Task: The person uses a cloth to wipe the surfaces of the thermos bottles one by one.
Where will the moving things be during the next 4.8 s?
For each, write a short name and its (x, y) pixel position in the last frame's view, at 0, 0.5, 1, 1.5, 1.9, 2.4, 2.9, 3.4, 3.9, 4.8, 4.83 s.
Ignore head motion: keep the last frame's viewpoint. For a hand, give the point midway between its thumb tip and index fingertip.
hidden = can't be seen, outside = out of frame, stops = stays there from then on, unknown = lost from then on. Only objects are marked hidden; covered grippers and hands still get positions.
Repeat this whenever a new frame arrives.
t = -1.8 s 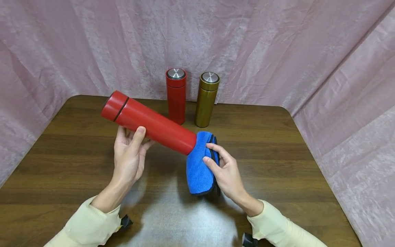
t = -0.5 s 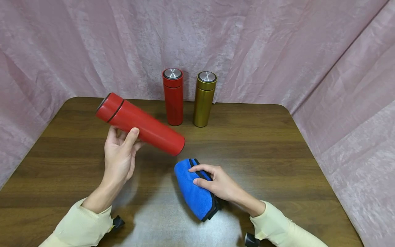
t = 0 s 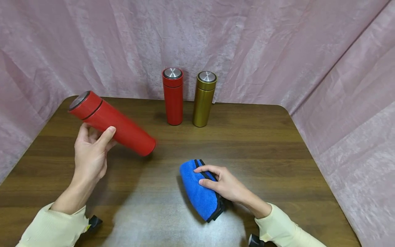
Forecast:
red thermos bottle: (113, 123) (83, 123) (63, 125) (57, 127) stops
blue cloth with black trim: (201, 190) (204, 188) (209, 184) (211, 184) (214, 181) (220, 177) (224, 172) (228, 164) (228, 158) (227, 154) (227, 154)
left hand: (108, 121) (80, 121) (63, 122) (58, 124) (60, 125) (62, 126) (33, 128) (99, 121) (141, 106) (166, 99) (166, 98)
right hand: (195, 176) (198, 173) (202, 171) (205, 170) (209, 168) (214, 164) (218, 159) (223, 152) (224, 146) stops

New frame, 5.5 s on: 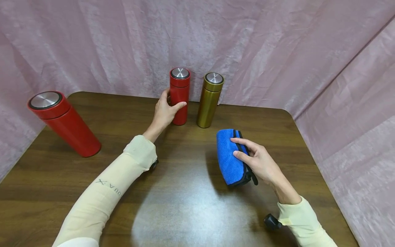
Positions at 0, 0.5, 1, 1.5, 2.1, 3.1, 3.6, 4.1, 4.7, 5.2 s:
red thermos bottle: (180, 96) (177, 97) (171, 105) (169, 123) (178, 142) (186, 153) (185, 153) (184, 154) (183, 153) (184, 157)
blue cloth with black trim: (233, 157) (233, 158) (234, 156) (233, 156) (233, 157) (240, 162) (239, 165) (219, 150) (225, 160) (216, 151)
left hand: (178, 95) (176, 96) (169, 105) (168, 124) (176, 144) (184, 155) stops
right hand: (230, 146) (230, 146) (230, 145) (230, 144) (230, 146) (236, 149) (235, 150) (216, 135) (216, 144) (205, 135)

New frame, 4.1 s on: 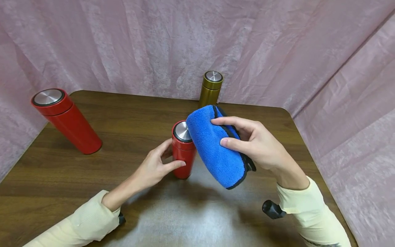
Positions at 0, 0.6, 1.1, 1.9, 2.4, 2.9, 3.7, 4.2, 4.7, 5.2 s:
blue cloth with black trim: (217, 146) (223, 155) (214, 146) (222, 136) (227, 149) (213, 144) (218, 134) (225, 149) (215, 147) (207, 137)
right hand: (215, 132) (215, 140) (204, 131) (212, 121) (214, 133) (201, 128) (208, 118) (212, 132) (201, 130) (195, 121)

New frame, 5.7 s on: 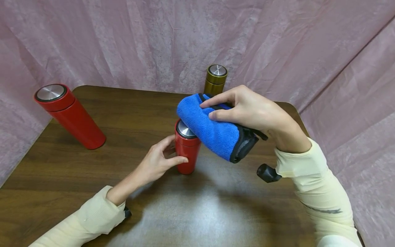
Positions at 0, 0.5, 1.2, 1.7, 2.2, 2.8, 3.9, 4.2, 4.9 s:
blue cloth with black trim: (215, 128) (226, 136) (218, 142) (216, 127) (227, 100) (213, 128) (209, 161) (211, 167) (221, 142)
right hand: (204, 112) (214, 119) (204, 125) (206, 110) (226, 92) (211, 123) (201, 150) (200, 153) (211, 132)

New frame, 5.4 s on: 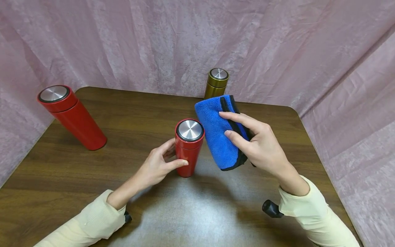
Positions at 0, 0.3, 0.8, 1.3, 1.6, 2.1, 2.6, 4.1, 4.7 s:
red thermos bottle: (188, 148) (188, 148) (188, 148) (188, 147) (189, 148) (189, 146) (186, 141) (183, 138) (181, 137)
blue cloth with black trim: (222, 132) (217, 137) (214, 150) (210, 161) (210, 169) (211, 169) (216, 159) (206, 135) (201, 148)
left hand: (184, 151) (184, 151) (184, 150) (184, 150) (185, 150) (184, 148) (184, 142) (182, 137) (180, 136)
right hand: (221, 124) (214, 129) (207, 142) (204, 150) (201, 156) (200, 155) (208, 147) (203, 136) (197, 150)

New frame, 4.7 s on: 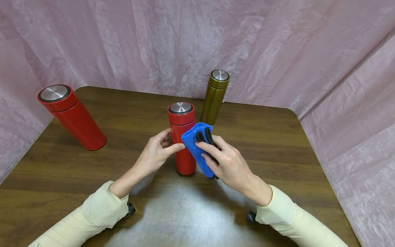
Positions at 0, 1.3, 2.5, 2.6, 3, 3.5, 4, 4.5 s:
blue cloth with black trim: (202, 149) (214, 184) (216, 134) (214, 133) (204, 141) (200, 155) (201, 168) (207, 185)
right hand: (198, 151) (203, 176) (213, 130) (212, 131) (201, 142) (196, 156) (197, 167) (199, 181)

